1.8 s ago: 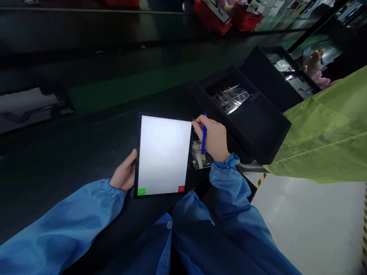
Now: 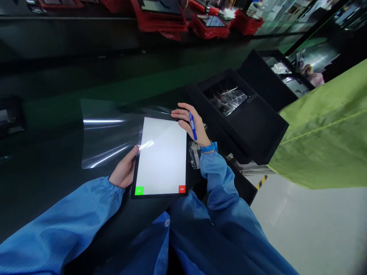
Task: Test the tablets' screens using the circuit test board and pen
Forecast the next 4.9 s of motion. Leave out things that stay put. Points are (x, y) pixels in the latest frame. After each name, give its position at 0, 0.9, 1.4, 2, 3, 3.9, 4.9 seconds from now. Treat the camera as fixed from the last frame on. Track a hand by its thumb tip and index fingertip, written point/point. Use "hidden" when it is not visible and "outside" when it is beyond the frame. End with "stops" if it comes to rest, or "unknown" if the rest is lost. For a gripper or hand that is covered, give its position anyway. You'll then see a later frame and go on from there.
blue pen: (193, 126) (201, 120) (169, 156) (213, 152) (210, 152) (209, 152) (191, 153)
left hand: (140, 148)/(151, 145) (141, 144)/(150, 140) (141, 144)/(149, 137) (139, 148)/(147, 140) (138, 147)/(147, 142) (139, 148)/(147, 142) (139, 147)/(147, 138)
right hand: (177, 121)/(176, 105) (196, 105)/(188, 112) (159, 172)/(152, 146) (206, 143)/(203, 142) (202, 145)/(200, 146) (203, 145)/(200, 144) (187, 154)/(191, 149)

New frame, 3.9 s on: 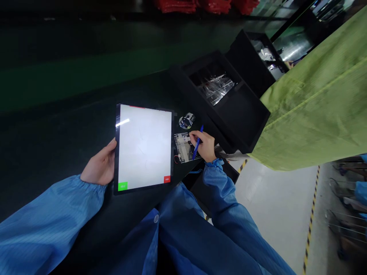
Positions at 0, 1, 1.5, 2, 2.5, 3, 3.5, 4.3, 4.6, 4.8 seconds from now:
blue pen: (198, 142) (179, 144) (196, 128) (199, 139) (192, 152) (199, 163) (198, 164) (198, 160) (195, 161) (190, 159)
tablet screen panel: (144, 148) (145, 149) (81, 100) outside (35, 58) outside stops
tablet screen panel: (213, 84) (213, 84) (213, 84) (213, 84) (213, 84) (213, 84) (218, 85) (197, 62) (181, 45) (138, 111)
right hand: (191, 135)/(188, 135) (175, 146)/(179, 141) (187, 130)/(185, 126) (192, 130)/(190, 127) (186, 143)/(184, 142) (194, 147)/(192, 153) (195, 148)/(194, 154) (194, 148)/(194, 154) (191, 147)/(190, 152) (178, 160)/(182, 145)

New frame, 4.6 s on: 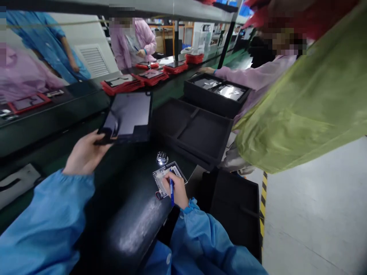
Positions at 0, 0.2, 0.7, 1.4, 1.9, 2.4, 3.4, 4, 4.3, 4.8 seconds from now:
blue pen: (171, 191) (167, 190) (156, 191) (137, 211) (137, 213) (125, 180) (148, 182) (158, 189) stops
tablet screen panel: (129, 117) (114, 166) (109, 199) (114, 196) (113, 195) (111, 196) (102, 203) (111, 197) stops
left hand: (109, 134)/(112, 127) (93, 189)/(90, 182) (92, 237)/(87, 220) (109, 205)/(109, 188) (109, 206)/(109, 189) (109, 206)/(110, 190) (120, 198)/(121, 188) (137, 194)/(140, 191) stops
right hand: (163, 179)/(164, 184) (157, 196)/(155, 181) (147, 196)/(146, 177) (107, 215)/(122, 215) (115, 216)/(125, 219) (109, 177)/(111, 176) (131, 182)/(135, 180) (152, 183)/(146, 182) stops

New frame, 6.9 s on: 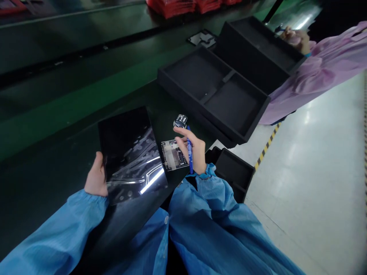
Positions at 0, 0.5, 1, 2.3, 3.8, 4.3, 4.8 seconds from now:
blue pen: (190, 151) (188, 154) (175, 157) (179, 134) (172, 131) (170, 121) (170, 121)
tablet screen panel: (132, 154) (131, 154) (136, 152) (147, 155) (148, 164) stops
left hand: (105, 148)/(118, 147) (103, 151)/(118, 149) (108, 151)/(127, 146) (116, 154)/(135, 154) (122, 156)/(140, 154) (117, 154)/(129, 148) (120, 155)/(136, 151)
right hand: (176, 139)/(172, 131) (182, 143)/(181, 151) (160, 154)/(170, 128) (159, 116)/(169, 126) (150, 135)/(149, 102) (154, 111)/(148, 113) (156, 109)/(148, 113)

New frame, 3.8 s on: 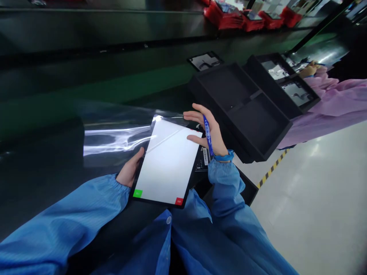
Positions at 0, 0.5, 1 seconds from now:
blue pen: (208, 136) (197, 126) (198, 126)
left hand: (146, 149)/(160, 150) (145, 146)/(153, 143) (147, 147)/(159, 147)
right hand: (187, 135)/(190, 105) (187, 113)/(177, 114) (190, 112)/(177, 114)

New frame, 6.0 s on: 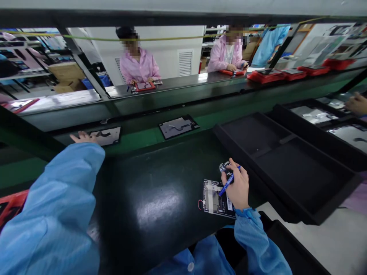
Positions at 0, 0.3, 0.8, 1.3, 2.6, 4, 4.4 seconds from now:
blue pen: (229, 181) (281, 203) outside outside (290, 234) (295, 236) (227, 232)
tablet screen panel: hidden hidden (282, 178) (282, 178) (287, 181) (301, 169) (185, 167)
black foam tray: (284, 157) (279, 155) outside outside outside stops
left hand: (106, 136)/(106, 137) (151, 151)/(151, 140) (191, 171)/(198, 157) (189, 173)/(199, 158) (259, 172)/(261, 170) (280, 161)/(279, 160) (169, 174)/(164, 167)
right hand: (226, 174)/(226, 169) (274, 190)/(279, 185) outside outside (288, 219)/(312, 218) (296, 224)/(318, 223) (217, 222)/(220, 207)

